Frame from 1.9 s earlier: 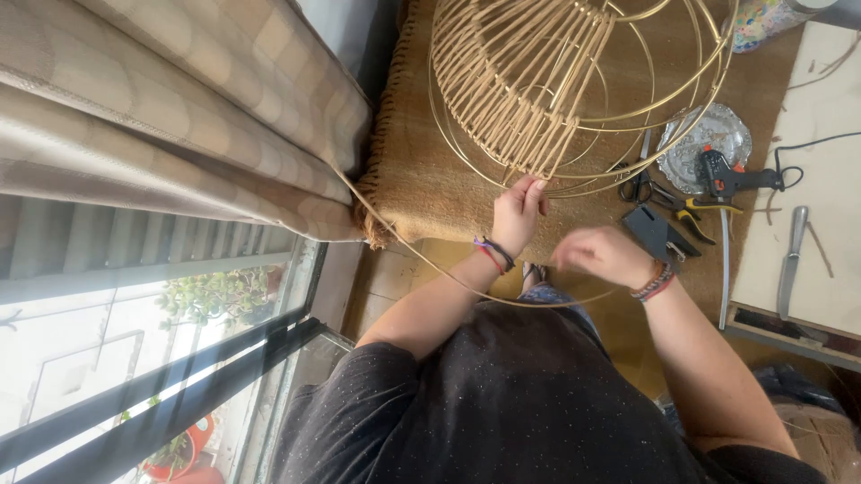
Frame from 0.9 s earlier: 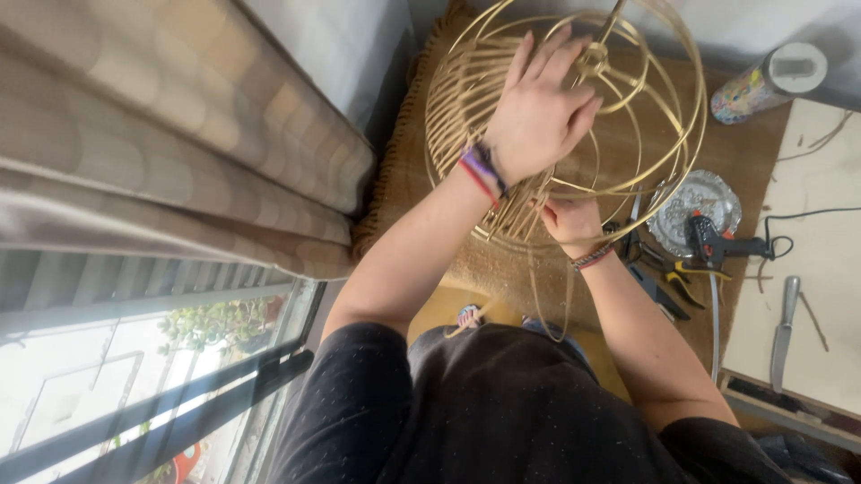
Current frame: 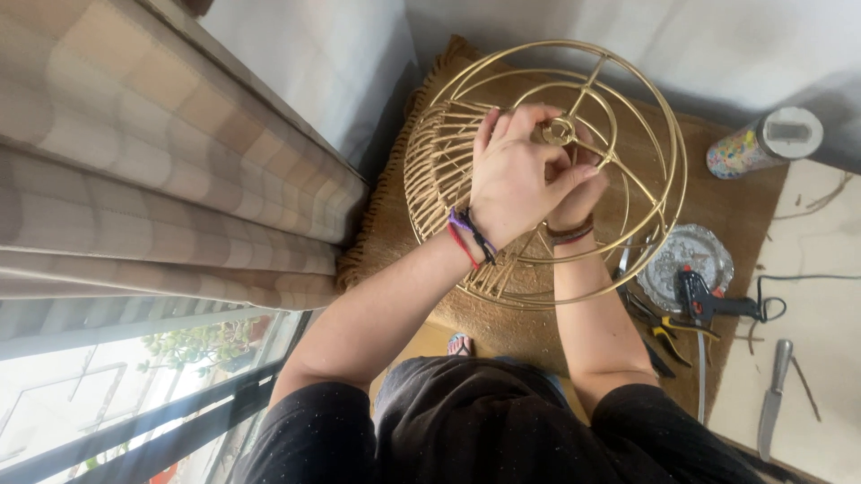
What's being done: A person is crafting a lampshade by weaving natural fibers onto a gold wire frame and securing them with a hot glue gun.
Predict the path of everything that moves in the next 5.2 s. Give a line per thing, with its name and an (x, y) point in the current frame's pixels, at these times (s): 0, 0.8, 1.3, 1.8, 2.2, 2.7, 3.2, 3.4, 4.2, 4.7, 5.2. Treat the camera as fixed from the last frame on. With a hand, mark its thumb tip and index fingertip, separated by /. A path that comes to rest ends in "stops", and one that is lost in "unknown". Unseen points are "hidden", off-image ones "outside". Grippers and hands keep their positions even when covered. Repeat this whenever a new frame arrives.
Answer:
gold wire lampshade frame with woven fiber: (546, 164) (540, 184) (532, 175) (533, 178) (531, 182) (534, 178) (536, 179) (528, 187) (516, 194) (521, 201) (528, 199)
long tan fiber strand: (541, 242) (518, 235) (636, 251) outside outside outside outside outside (554, 370) (576, 426) (626, 472)
left hand: (593, 173)/(565, 176) (570, 171)/(562, 179) (521, 313)/(530, 327) (489, 333)/(469, 278) (478, 323)/(492, 288) (544, 312)/(537, 285) (564, 322)/(564, 284) (563, 319)/(577, 293) (506, 260)/(547, 274) (517, 289)/(540, 278) (497, 327)/(511, 318)
right hand: (520, 181)/(543, 157) (527, 276)/(543, 258) (539, 261)/(566, 272) (536, 264)/(571, 266) (532, 261)/(570, 271) (527, 259)/(535, 227) (539, 261)/(560, 231) (543, 275)/(548, 240) (537, 381)/(543, 394) (633, 397)/(630, 316) (537, 277)/(549, 266)

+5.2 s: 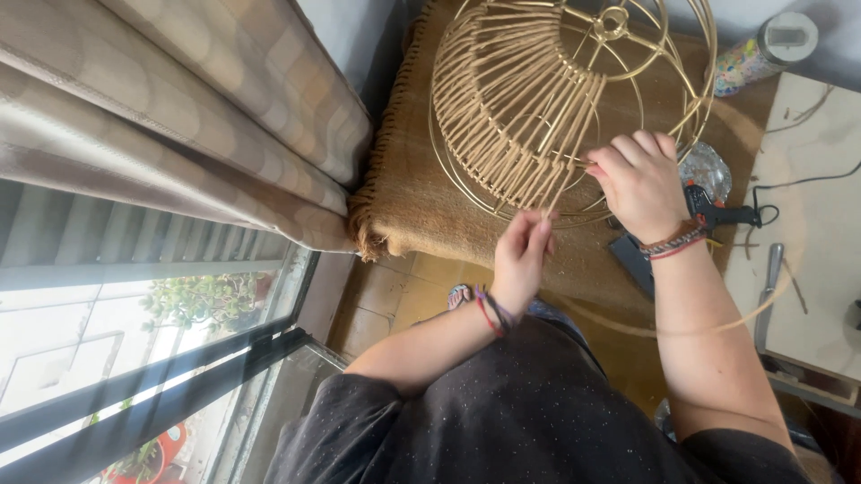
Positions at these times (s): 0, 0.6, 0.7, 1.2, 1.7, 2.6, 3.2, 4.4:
gold wire lampshade frame with woven fiber: (573, 87) (581, 99) (582, 102) (577, 101) (579, 104) (587, 90) (579, 96) (580, 83)
long tan fiber strand: (686, 332) (695, 307) (714, 305) (556, 254) (587, 309) (635, 284) (660, 263) (577, 239)
left hand: (545, 222)/(558, 213) (544, 215)/(542, 228) (545, 217)/(557, 225) (542, 209)/(556, 215) (534, 206)/(551, 211) (571, 222)/(572, 216) (535, 192)/(557, 197) (538, 225)/(535, 213)
right hand: (584, 168)/(593, 158) (622, 150)/(656, 146) (650, 156)/(703, 148) (586, 307)/(553, 320) (624, 233)/(600, 234) (571, 190)/(582, 185) (572, 293)/(569, 293) (539, 154)/(543, 158)

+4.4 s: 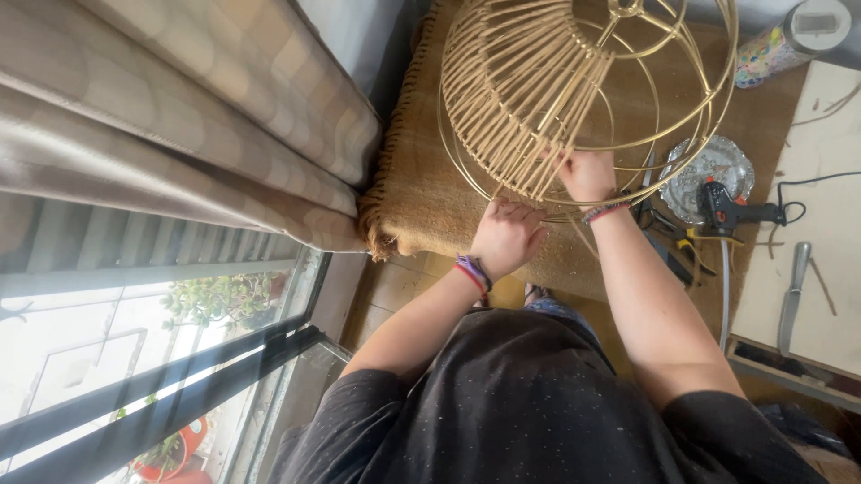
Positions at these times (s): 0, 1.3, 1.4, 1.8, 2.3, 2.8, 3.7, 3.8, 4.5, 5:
gold wire lampshade frame with woven fiber: (589, 83) (594, 74) (590, 73) (589, 77) (588, 93) (590, 91) (588, 79) (587, 77) (595, 75) (602, 65)
long tan fiber strand: (587, 242) (645, 90) (613, 134) (589, 366) (556, 378) (531, 347) (573, 233) (584, 154) (591, 118) (587, 121)
left hand: (546, 228)/(543, 216) (605, 129)/(597, 135) (606, 161)/(596, 165) (560, 255)/(541, 263) (545, 205)/(552, 206) (546, 209)/(536, 215) (535, 234)/(525, 235) (531, 263)/(514, 256) (654, 46)/(618, 76) (641, 40)/(628, 60)
right hand: (549, 155)/(553, 159) (585, 159)/(596, 132) (586, 148)/(606, 142) (581, 150)/(605, 150) (580, 152)/(602, 153) (588, 197)/(591, 197) (584, 112)/(584, 116) (596, 91)/(589, 82) (651, 42)/(619, 54) (575, 243)/(561, 226)

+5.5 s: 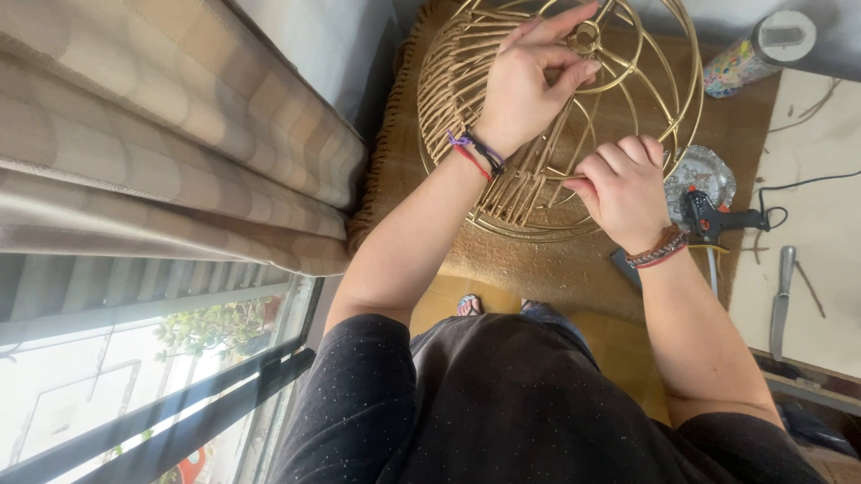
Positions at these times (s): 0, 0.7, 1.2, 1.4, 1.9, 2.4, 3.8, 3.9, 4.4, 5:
gold wire lampshade frame with woven fiber: (560, 101) (560, 109) (556, 111) (561, 106) (560, 109) (557, 113) (551, 109) (557, 111) (560, 119) (560, 120)
long tan fiber strand: (558, 134) (595, 86) (679, 145) (610, 309) (482, 345) (515, 335) (591, 297) (550, 249) (544, 216) (533, 217)
left hand: (598, 65)/(591, 84) (604, 94)/(600, 103) (594, 230)/(581, 234) (589, 266)/(563, 284) (519, 244)/(529, 217) (554, 221)/(539, 190) (551, 160)/(583, 153) (554, 168)/(582, 171) (536, 241)/(557, 242) (520, 237)/(539, 242)
right hand: (560, 179)/(588, 182) (563, 191)/(592, 192) (570, 191)/(598, 192) (572, 186)/(598, 187) (570, 176)/(603, 181) (542, 187)/(568, 161) (564, 257)/(572, 281) (582, 270)/(590, 286) (553, 174)/(561, 171) (553, 171)/(565, 172)

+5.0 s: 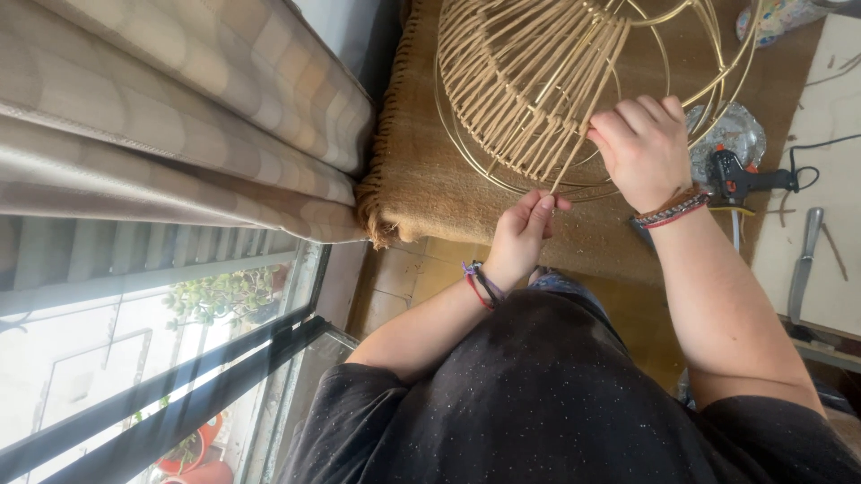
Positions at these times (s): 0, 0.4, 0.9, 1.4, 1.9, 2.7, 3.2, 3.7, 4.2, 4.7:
long tan fiber strand: (561, 177) (569, 169) (569, 170) (571, 171) (632, 128) (580, 192) (576, 180) (580, 152) (628, 99) (616, 117)
left hand: (547, 199)/(567, 204) (552, 192)/(568, 201) (558, 189)/(568, 200) (543, 178)/(540, 193) (563, 182)/(552, 188) (569, 196)/(581, 197) (550, 189)/(547, 191) (569, 193)/(548, 209) (590, 170)/(601, 154) (646, 108)/(619, 109)
right hand: (586, 126)/(598, 127) (596, 123)/(612, 130) (609, 119)/(625, 101) (558, 163)/(556, 180) (585, 145)/(582, 154) (599, 200)/(591, 199) (572, 177)/(574, 207) (567, 158)/(565, 156) (589, 161)/(592, 165) (588, 159)/(582, 166)

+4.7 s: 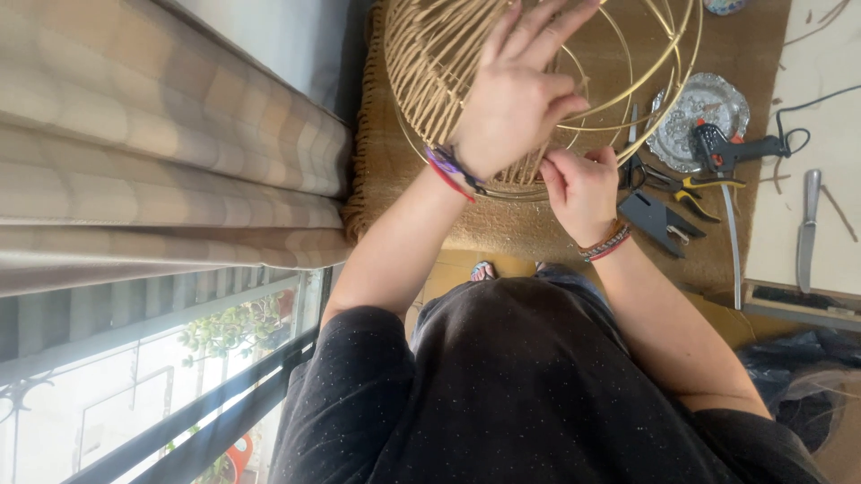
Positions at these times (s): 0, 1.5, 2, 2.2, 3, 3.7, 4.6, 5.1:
gold wire lampshade frame with woven fiber: (542, 70) (545, 66) (541, 68) (540, 64) (536, 48) (536, 61) stops
long tan fiber strand: (565, 114) (564, 109) (565, 102) (566, 102) (569, 93) (573, 97) (578, 99) (587, 82)
black binder clip: hidden (532, 199) (532, 181) stops
black-handled scissors: (631, 159) (631, 159) (631, 159) (631, 159) (657, 176) (616, 184) (566, 153) (571, 154)
right hand: (546, 158)/(544, 166) (527, 217)/(525, 200) (525, 197)/(537, 195) (521, 210)/(531, 199) (648, 207)/(664, 188) (616, 229)/(649, 211) (541, 186)/(615, 177) (548, 180)/(626, 187)

